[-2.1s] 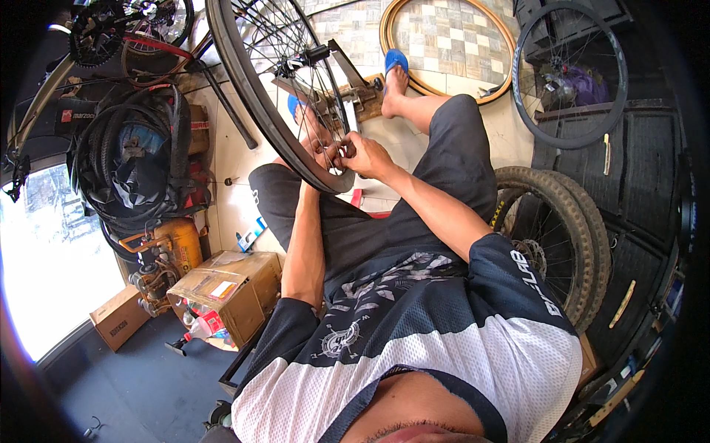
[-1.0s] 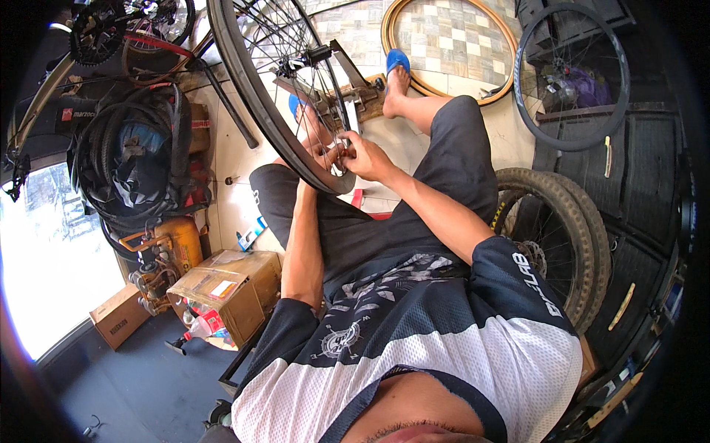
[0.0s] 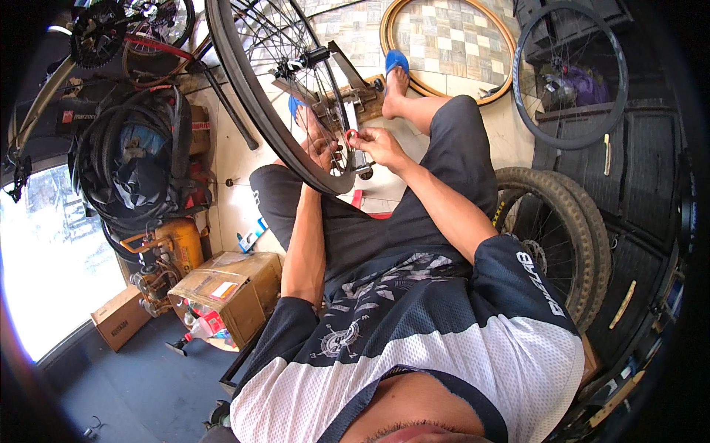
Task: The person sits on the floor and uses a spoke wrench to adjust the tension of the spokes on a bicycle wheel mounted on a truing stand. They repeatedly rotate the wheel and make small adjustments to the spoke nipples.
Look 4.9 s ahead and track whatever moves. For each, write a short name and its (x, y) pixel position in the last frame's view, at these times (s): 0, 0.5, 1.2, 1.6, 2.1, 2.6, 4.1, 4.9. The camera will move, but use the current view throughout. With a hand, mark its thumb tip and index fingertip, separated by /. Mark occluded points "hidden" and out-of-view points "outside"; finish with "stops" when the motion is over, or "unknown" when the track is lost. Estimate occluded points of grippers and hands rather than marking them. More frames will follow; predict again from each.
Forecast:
small red spoke wrench: (352, 135) (341, 155) (342, 155) (340, 156) (341, 156) (341, 154) (339, 158) (344, 150)
left hand: (335, 141)/(336, 138) (333, 145)/(333, 147) (337, 147)/(331, 147) (339, 150)/(336, 150) (340, 148)/(334, 143) (340, 146)/(335, 145) (312, 136)/(318, 137) (332, 145)/(330, 139)
right hand: (350, 142)/(350, 142) (341, 157)/(342, 155) (338, 164)/(342, 141) (340, 161)/(339, 139) (337, 162)/(336, 133) (340, 158)/(335, 140) (340, 164)/(337, 155) (344, 156)/(349, 155)

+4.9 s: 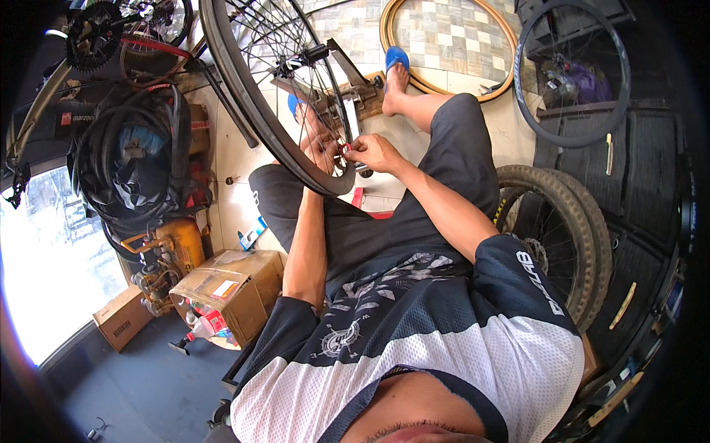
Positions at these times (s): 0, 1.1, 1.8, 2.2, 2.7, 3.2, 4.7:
small red spoke wrench: (345, 148) (339, 153) (342, 152) (343, 151) (345, 155) (345, 153) (360, 129)
left hand: (333, 143)/(331, 137) (337, 141)/(336, 144) (342, 143)/(333, 142) (346, 140)/(335, 143) (340, 143)/(333, 142) (340, 142)/(333, 141) (313, 125)/(327, 129)
right hand: (345, 154)/(351, 153) (341, 155)/(341, 154) (344, 158)/(338, 140) (338, 160)/(340, 134) (339, 162)/(350, 156) (340, 159)/(352, 152) (357, 136)/(362, 137)

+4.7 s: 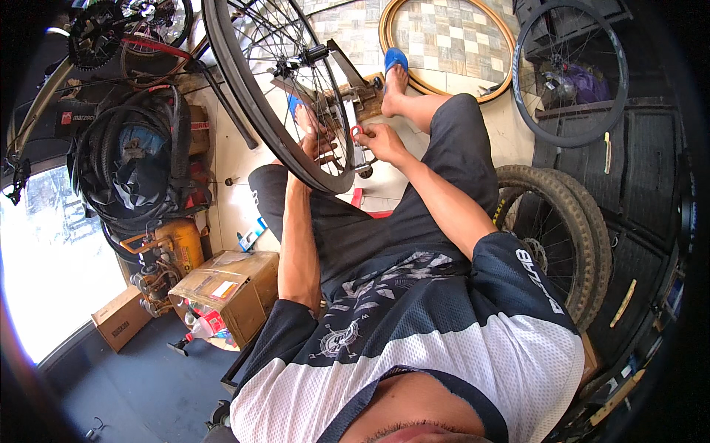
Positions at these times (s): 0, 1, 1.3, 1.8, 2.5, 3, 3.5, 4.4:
small red spoke wrench: (356, 131) (338, 154) (337, 155) (338, 155) (339, 154) (339, 154) (339, 151) (328, 159)
left hand: (309, 127)/(323, 130) (330, 140)/(329, 142) (329, 141)/(330, 141) (334, 140)/(331, 143) (336, 145)/(335, 140) (342, 156)/(337, 141) (343, 150)/(332, 143) (324, 135)/(328, 135)
right hand: (354, 137)/(359, 138) (334, 162)/(339, 147) (341, 154)/(338, 146) (333, 163)/(341, 138) (339, 162)/(337, 135) (336, 164)/(334, 139) (335, 158)/(333, 140) (330, 158)/(329, 167)

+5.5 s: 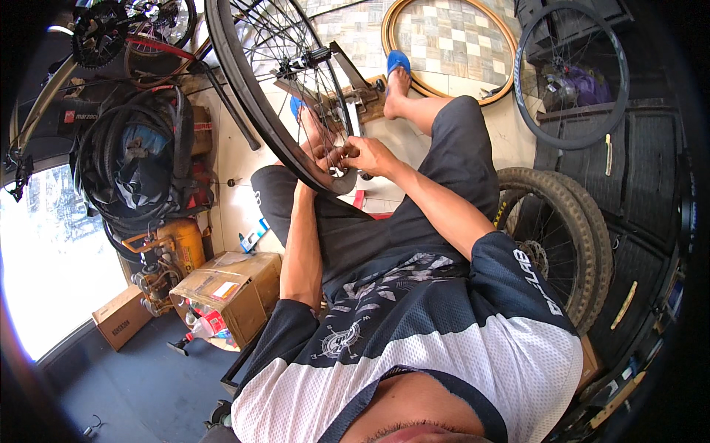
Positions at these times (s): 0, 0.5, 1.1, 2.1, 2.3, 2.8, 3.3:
left hand: (336, 148)/(336, 146) (336, 152)/(331, 149) (344, 152)/(337, 144) (344, 149)/(338, 144) (342, 151)/(334, 144) (346, 157)/(337, 147) (315, 137)/(320, 141)
right hand: (338, 165)/(344, 152) (338, 164)/(335, 147) (342, 162)/(336, 135) (338, 164)/(335, 134) (337, 165)/(340, 128) (340, 162)/(337, 131) (336, 162)/(328, 144)

